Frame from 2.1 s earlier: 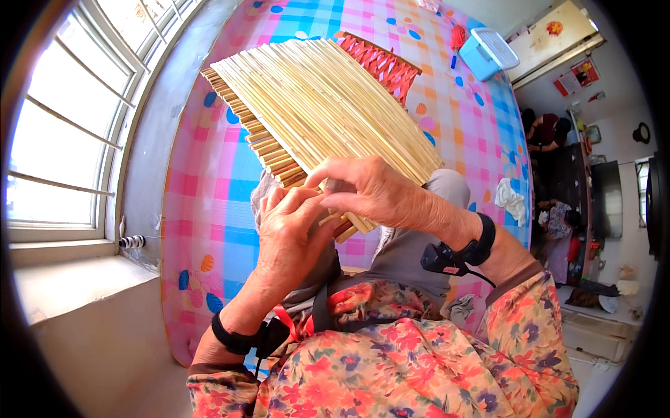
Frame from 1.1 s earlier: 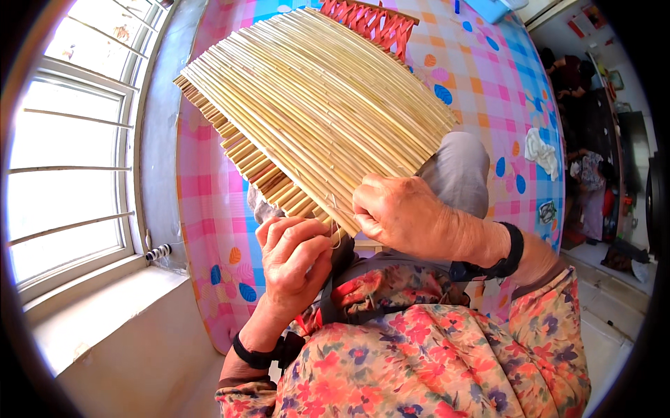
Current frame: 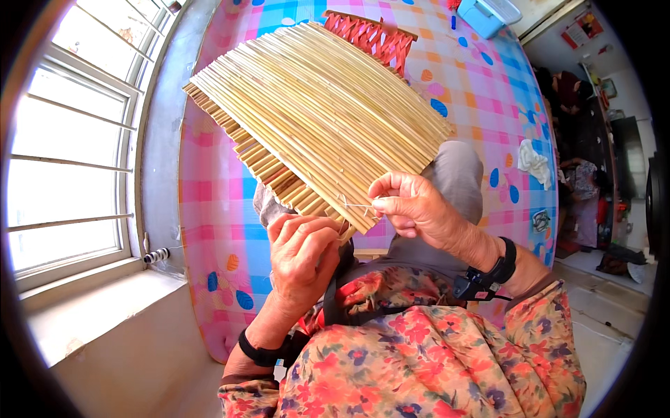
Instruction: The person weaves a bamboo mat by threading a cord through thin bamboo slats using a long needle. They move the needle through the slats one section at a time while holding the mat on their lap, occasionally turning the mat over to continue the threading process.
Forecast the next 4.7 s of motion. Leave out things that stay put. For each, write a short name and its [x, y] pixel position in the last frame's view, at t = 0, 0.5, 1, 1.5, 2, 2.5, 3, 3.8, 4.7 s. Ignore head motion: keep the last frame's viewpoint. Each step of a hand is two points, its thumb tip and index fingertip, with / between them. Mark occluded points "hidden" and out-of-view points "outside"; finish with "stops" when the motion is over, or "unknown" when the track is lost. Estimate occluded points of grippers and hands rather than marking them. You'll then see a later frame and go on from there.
bamboo slat mat: [316, 117] [326, 114] [332, 116] [324, 121] [320, 123] [331, 122] [327, 117] [322, 115] [354, 114]
thin white cord: [356, 206] [353, 205] [355, 207] [352, 209] [351, 205] [353, 205] [351, 193] [352, 199] [378, 213]
left hand: [333, 241]/[335, 235] [327, 244]/[330, 241] [332, 246]/[337, 240] [339, 261]/[346, 252] [354, 249]/[362, 247] [362, 250]/[369, 246] [347, 245]/[352, 231] [335, 218]/[339, 205] [363, 236]/[367, 234]
right hand: [378, 204]/[373, 198] [375, 200]/[373, 193] [378, 207]/[372, 197] [370, 242]/[373, 228] [370, 231]/[370, 223] [382, 243]/[374, 234] [371, 183]/[372, 174] [365, 190]/[368, 183] [390, 222]/[385, 212]

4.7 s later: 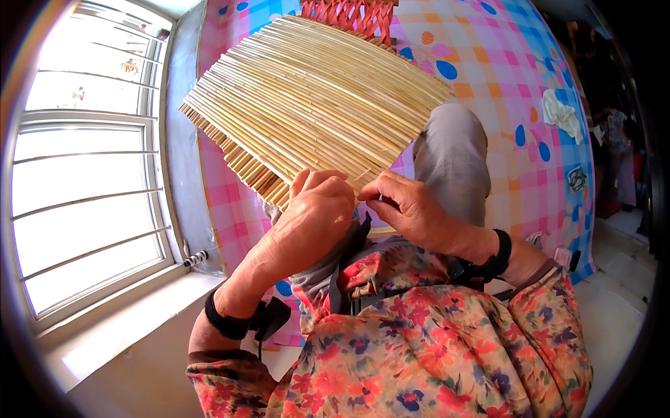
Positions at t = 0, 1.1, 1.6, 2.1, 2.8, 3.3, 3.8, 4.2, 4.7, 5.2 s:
thin white cord: [357, 196] [361, 194] [346, 211] [341, 214] [349, 210] [354, 207] [352, 206] stops
left hand: [344, 221]/[347, 219] [339, 233]/[341, 222] [338, 233]/[341, 225] [338, 233]/[341, 227] [341, 235]/[349, 223] [345, 236]/[354, 218] [327, 203]/[332, 197] [328, 203]/[330, 194] stops
right hand: [372, 205]/[365, 195] [375, 203]/[363, 200] [351, 214]/[342, 214] [349, 216]/[344, 217] [351, 212]/[341, 214] [362, 207]/[353, 212] [360, 214]/[359, 219] stops

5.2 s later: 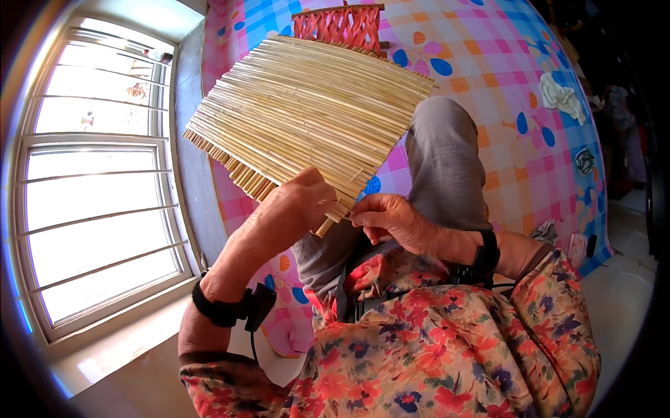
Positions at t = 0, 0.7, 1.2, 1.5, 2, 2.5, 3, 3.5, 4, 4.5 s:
bamboo slat mat: [309, 117] [310, 117] [310, 116] [309, 115] [291, 118] [275, 123] [283, 117] [296, 113] [308, 115] [306, 114]
thin white cord: [342, 207] [337, 208] [353, 200] [356, 201] [327, 187] [301, 187] [299, 192] [299, 190] hidden hidden
left hand: [323, 205]/[325, 197] [315, 201]/[317, 196] [342, 209]/[351, 191] [346, 211]/[357, 193] [294, 194]/[302, 176] [306, 182]/[298, 174] [309, 193]/[298, 171] [309, 196]/[296, 170] [308, 187]/[302, 180] [304, 186]/[298, 177]
right hand: [356, 217]/[351, 219] [353, 216]/[350, 218] [354, 216]/[351, 218] [356, 219]/[353, 219] [356, 198]/[352, 192] [365, 220]/[365, 220] [327, 197]/[324, 182] [335, 194]/[325, 173] [367, 216]/[361, 210] [349, 210]/[344, 206]

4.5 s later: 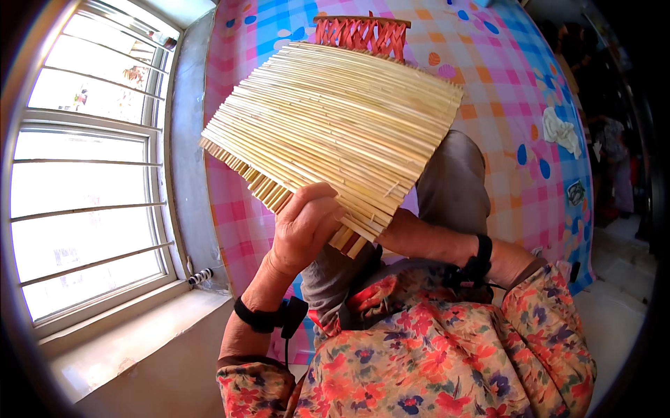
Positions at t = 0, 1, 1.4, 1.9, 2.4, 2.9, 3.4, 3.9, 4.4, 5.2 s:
bamboo slat mat: [335, 133] [331, 137] [331, 135] [331, 140] [331, 141] [337, 100] [261, 10] [318, 118] [330, 133] [314, 130]
thin white cord: hidden hidden hidden hidden hidden hidden [186, 200] [263, 259] [338, 216] [337, 228]
left hand: [337, 210]/[335, 201] [330, 227]/[335, 211] [343, 259]/[334, 211] [329, 236]/[334, 217] [333, 238]/[339, 218] [326, 188]/[326, 155] [163, 219]/[114, 191] [239, 256]/[223, 235] [318, 215]/[303, 201] [360, 268]/[367, 249]
right hand: [363, 230]/[356, 225] [363, 218]/[352, 207] [361, 222]/[353, 195] [355, 231]/[348, 203] [357, 233]/[349, 206] [364, 197]/[350, 184] [265, 231]/[248, 215] [308, 272]/[313, 267] [354, 216]/[356, 219] [373, 246]/[371, 248]

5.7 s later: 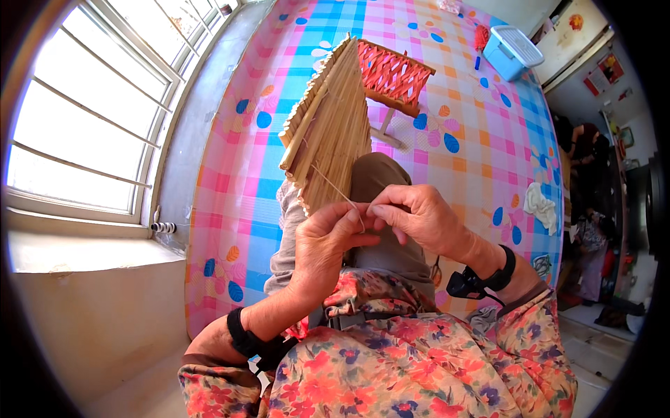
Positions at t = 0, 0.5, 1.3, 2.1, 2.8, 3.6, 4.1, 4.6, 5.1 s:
thin white cord: [339, 191] [334, 193] [339, 192] [347, 190] [360, 191] [355, 188] [349, 195] [350, 162] [360, 183]
long metal needle: [364, 204] [353, 214] [344, 180] [338, 146] hidden hidden hidden [354, 160] hidden
left hand: [356, 213]/[364, 207] [352, 217]/[362, 216] [356, 221]/[362, 224] [359, 235]/[362, 226] [356, 238]/[362, 225] [372, 221]/[378, 215] [372, 225]/[380, 213] [357, 236]/[360, 219] [314, 178]/[299, 157]
right hand: [376, 211]/[374, 220] [356, 207]/[355, 210] [365, 179]/[360, 185] [360, 131]/[356, 153] [331, 119]/[335, 145] [380, 171]/[379, 164] [337, 183]/[333, 180] [368, 158]/[359, 168] [413, 201]/[404, 205]

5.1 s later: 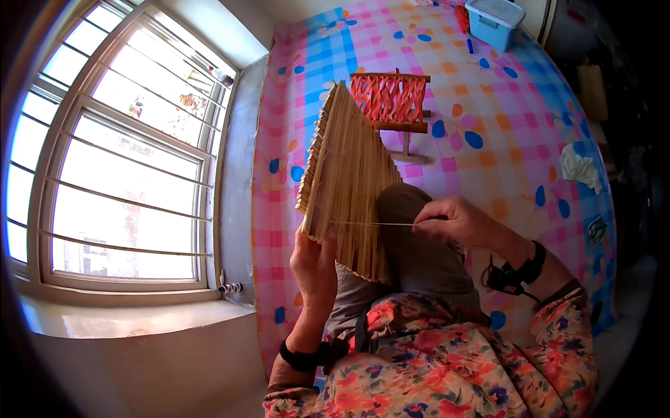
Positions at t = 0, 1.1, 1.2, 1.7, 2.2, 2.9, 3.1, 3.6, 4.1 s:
bamboo slat mat: [348, 178] [338, 188] [340, 180] [341, 184] [352, 186] [421, 194] [422, 195] [421, 196] [436, 200]
thin white cord: [372, 224] [361, 206] [325, 223] [314, 234] hidden hidden hidden hidden hidden
long metal needle: hidden hidden [330, 223] [319, 239] [330, 242] hidden hidden hidden hidden
left hand: [330, 230]/[315, 215] [309, 249]/[300, 232] [311, 250]/[306, 235] [315, 256]/[310, 241] [330, 264]/[321, 246] [420, 295]/[403, 240] [419, 298]/[403, 242] [409, 297]/[400, 254] [408, 286]/[414, 259]
right hand: [423, 226]/[418, 230] [383, 165]/[373, 166] [346, 227]/[338, 221] [339, 247]/[328, 239] [352, 248]/[337, 241] [450, 268]/[444, 260] [449, 268]/[442, 260] [452, 263]/[440, 252] [473, 267]/[464, 254]

